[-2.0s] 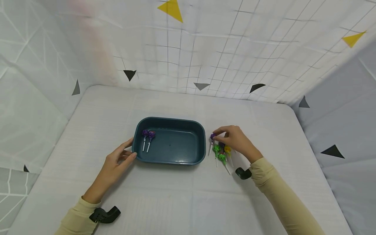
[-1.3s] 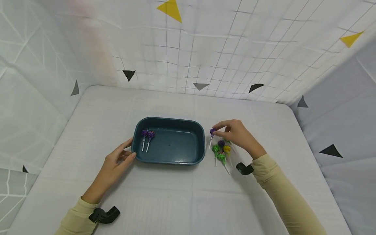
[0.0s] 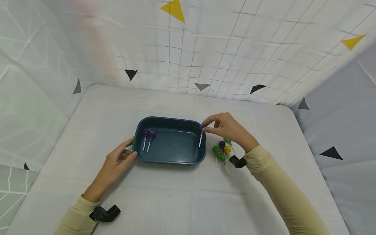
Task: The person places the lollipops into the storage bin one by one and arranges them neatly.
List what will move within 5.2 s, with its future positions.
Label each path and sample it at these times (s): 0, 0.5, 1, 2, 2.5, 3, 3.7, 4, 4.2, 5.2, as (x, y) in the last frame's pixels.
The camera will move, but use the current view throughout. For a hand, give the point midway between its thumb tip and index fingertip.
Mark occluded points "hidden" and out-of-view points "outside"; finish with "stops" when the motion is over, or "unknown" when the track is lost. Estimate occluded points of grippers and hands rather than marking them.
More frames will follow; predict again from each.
purple lollipop: (202, 130) (196, 130) (190, 132) (178, 133) (173, 133) (169, 133) (163, 134) (161, 134) (160, 134) (157, 135)
right hand: (206, 130) (199, 130) (193, 131) (182, 133) (177, 133) (173, 132) (167, 133) (164, 134) (164, 134) (160, 135)

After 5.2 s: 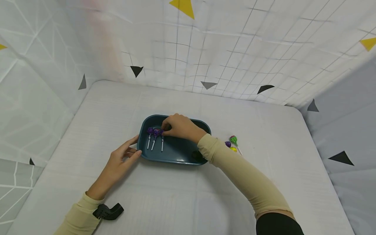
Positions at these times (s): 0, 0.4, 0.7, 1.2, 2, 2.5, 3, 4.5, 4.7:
right hand: (165, 134) (166, 134) (166, 134) (168, 132) (174, 129) (183, 126) (199, 124) (231, 143) (231, 145)

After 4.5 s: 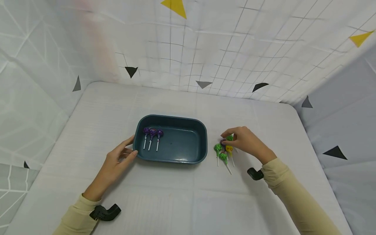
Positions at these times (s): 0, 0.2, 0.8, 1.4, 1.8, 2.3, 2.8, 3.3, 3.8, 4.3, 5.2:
purple lollipop: (223, 145) (223, 145) (223, 143) (223, 144) (224, 142) (225, 140) (223, 137) (221, 134) (217, 132) (213, 131) (200, 132)
right hand: (226, 142) (227, 143) (227, 144) (227, 145) (227, 143) (228, 140) (226, 138) (224, 135) (220, 132) (216, 132) (203, 132)

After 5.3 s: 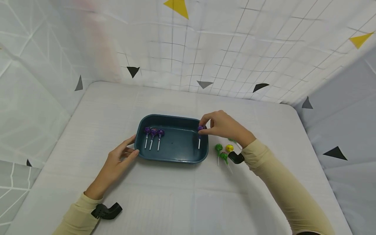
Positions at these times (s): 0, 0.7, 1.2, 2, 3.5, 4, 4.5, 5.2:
purple lollipop: (201, 131) (191, 132) (186, 132) (179, 132) (167, 134) stops
right hand: (203, 131) (193, 132) (189, 133) (182, 132) (170, 133) stops

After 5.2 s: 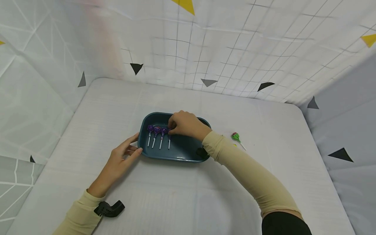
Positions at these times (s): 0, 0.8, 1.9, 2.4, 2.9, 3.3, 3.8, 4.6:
right hand: (173, 132) (173, 132) (178, 128) (190, 126) (201, 126) (211, 129) (220, 135) (227, 145)

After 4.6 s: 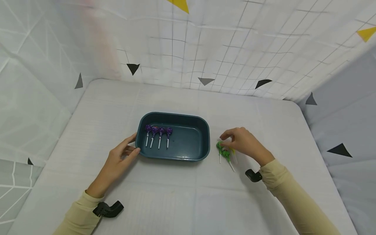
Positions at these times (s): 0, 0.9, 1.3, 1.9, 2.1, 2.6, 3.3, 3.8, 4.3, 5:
green lollipop: (219, 148) (220, 146) (219, 146) (221, 142) (220, 140) (219, 136) (214, 132) (207, 131) (200, 131) (192, 133)
right hand: (225, 143) (223, 146) (223, 146) (224, 142) (224, 141) (223, 136) (218, 133) (210, 132) (204, 132) (196, 133)

